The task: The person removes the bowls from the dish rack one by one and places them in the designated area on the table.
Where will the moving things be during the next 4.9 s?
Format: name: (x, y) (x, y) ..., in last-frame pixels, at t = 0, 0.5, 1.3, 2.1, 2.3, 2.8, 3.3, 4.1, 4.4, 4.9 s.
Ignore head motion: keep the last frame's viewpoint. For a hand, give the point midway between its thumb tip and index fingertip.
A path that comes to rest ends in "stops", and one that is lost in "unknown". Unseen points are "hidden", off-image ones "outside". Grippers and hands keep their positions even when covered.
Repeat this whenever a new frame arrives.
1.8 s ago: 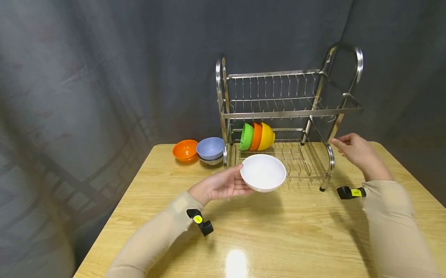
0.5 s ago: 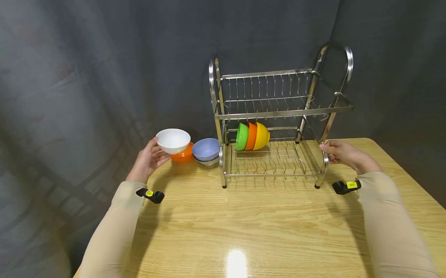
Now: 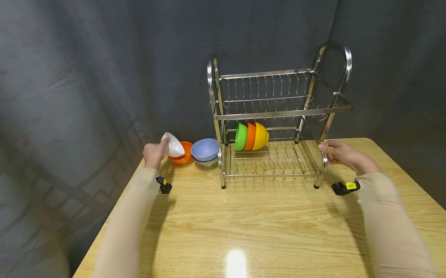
yellow bowl: (261, 137) (261, 137) (261, 137) (261, 137) (261, 137) (261, 137) (261, 137) (261, 137) (260, 137) (272, 133)
left hand: (165, 143) (171, 145) (167, 147) (167, 150) (182, 141) (222, 153) stops

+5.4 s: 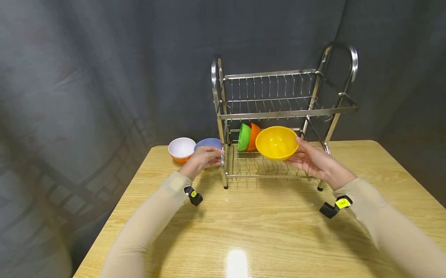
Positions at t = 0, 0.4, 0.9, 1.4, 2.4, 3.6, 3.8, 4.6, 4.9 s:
yellow bowl: (277, 143) (266, 169) (266, 171) (267, 170) (265, 178) (201, 170) (196, 175) (204, 177) (204, 176)
left hand: (225, 153) (225, 154) (224, 148) (250, 166) (251, 171) (191, 163) (185, 169) (193, 172) (193, 173)
right hand: (295, 141) (284, 166) (284, 167) (285, 165) (336, 140) (331, 148) stops

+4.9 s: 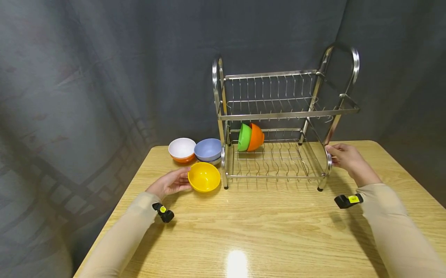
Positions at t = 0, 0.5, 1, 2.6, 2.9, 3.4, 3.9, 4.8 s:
orange bowl: (256, 137) (256, 137) (256, 137) (256, 137) (256, 137) (256, 137) (256, 137) (274, 146)
left hand: (193, 173) (194, 175) (194, 176) (226, 153) stops
right hand: (332, 149) (332, 149) (332, 149) (319, 146) (278, 140) (261, 133) (260, 138) (293, 139)

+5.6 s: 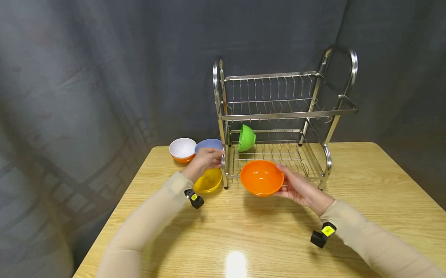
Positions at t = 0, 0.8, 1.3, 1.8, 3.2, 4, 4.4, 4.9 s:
orange bowl: (262, 178) (262, 176) (259, 178) (255, 174) (195, 162) (202, 174) (204, 173) (206, 175)
left hand: (225, 153) (246, 169) (247, 171) (243, 169) (186, 154) (198, 168) (196, 167) (193, 171)
right hand: (279, 169) (278, 165) (277, 167) (335, 153) (329, 154) stops

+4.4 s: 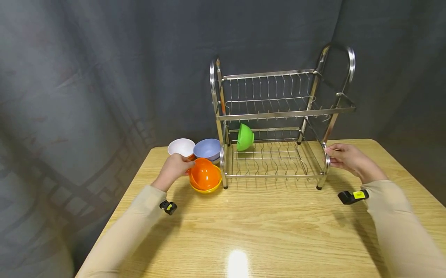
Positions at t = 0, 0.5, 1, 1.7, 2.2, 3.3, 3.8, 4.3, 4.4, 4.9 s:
green bowl: (245, 137) (245, 137) (245, 137) (245, 137) (245, 137) (243, 138) (249, 133) (261, 139) (264, 146) (265, 171)
left hand: (195, 167) (192, 172) (202, 156) (226, 150) stops

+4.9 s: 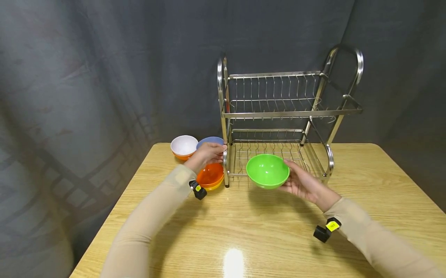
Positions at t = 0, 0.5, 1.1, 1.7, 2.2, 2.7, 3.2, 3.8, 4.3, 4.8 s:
green bowl: (268, 171) (268, 167) (266, 168) (265, 169) (261, 166) (257, 166) (255, 166) (191, 142) (178, 160) (175, 169)
left hand: (229, 149) (226, 148) (250, 163) (253, 165) (249, 164) (245, 164) (243, 162) (182, 139) (166, 157) (166, 167)
right hand: (285, 163) (286, 159) (283, 159) (283, 159) (322, 141) (336, 144) (333, 150) stops

